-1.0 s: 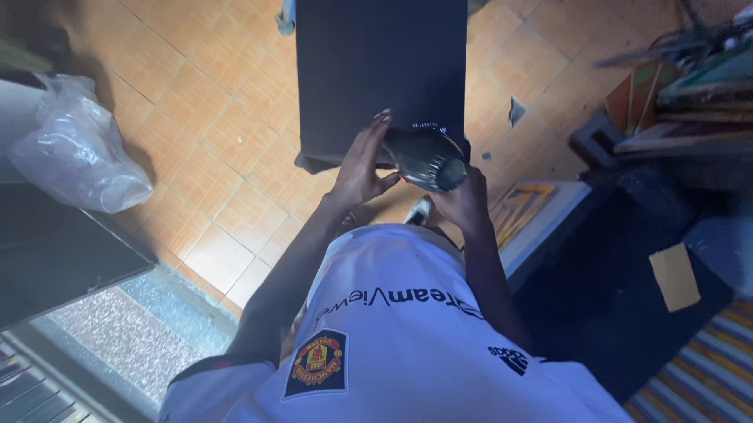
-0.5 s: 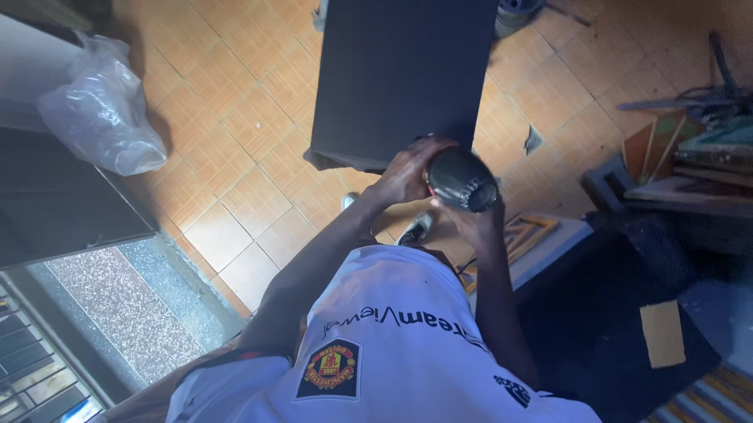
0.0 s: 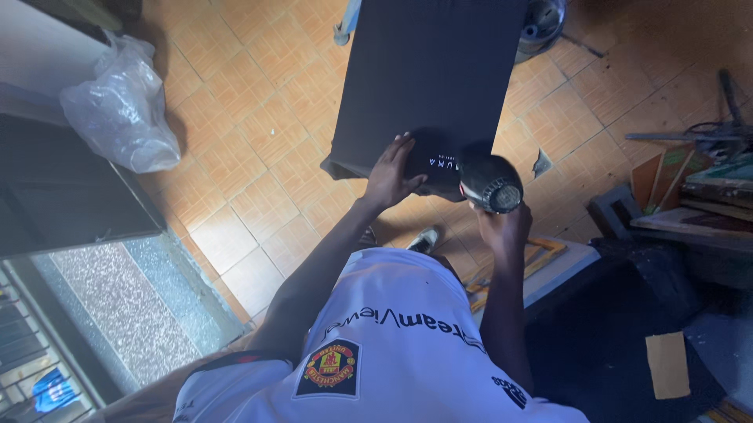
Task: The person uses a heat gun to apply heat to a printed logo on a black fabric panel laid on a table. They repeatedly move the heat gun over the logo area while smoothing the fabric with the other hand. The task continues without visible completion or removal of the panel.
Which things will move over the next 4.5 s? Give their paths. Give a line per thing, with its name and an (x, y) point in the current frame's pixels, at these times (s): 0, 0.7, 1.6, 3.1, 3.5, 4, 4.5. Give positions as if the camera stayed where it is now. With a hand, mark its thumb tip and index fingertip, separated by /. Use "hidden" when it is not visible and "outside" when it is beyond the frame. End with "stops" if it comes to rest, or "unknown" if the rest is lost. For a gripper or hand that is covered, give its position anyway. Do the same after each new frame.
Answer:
black heat gun: (489, 182) (485, 193) (486, 193) (476, 188) (489, 177) (502, 178) (480, 153)
left hand: (425, 177)/(415, 140) (376, 160)/(363, 138) (389, 182)/(393, 174) (364, 172)/(365, 163) (365, 174)/(366, 164) (377, 172)/(377, 161) (405, 163)/(405, 142)
right hand: (476, 204)/(493, 205) (460, 220)/(488, 188) (477, 214)/(489, 215) (444, 209)/(461, 194) (457, 194)/(475, 183) (464, 194)/(490, 180) (447, 165)/(457, 177)

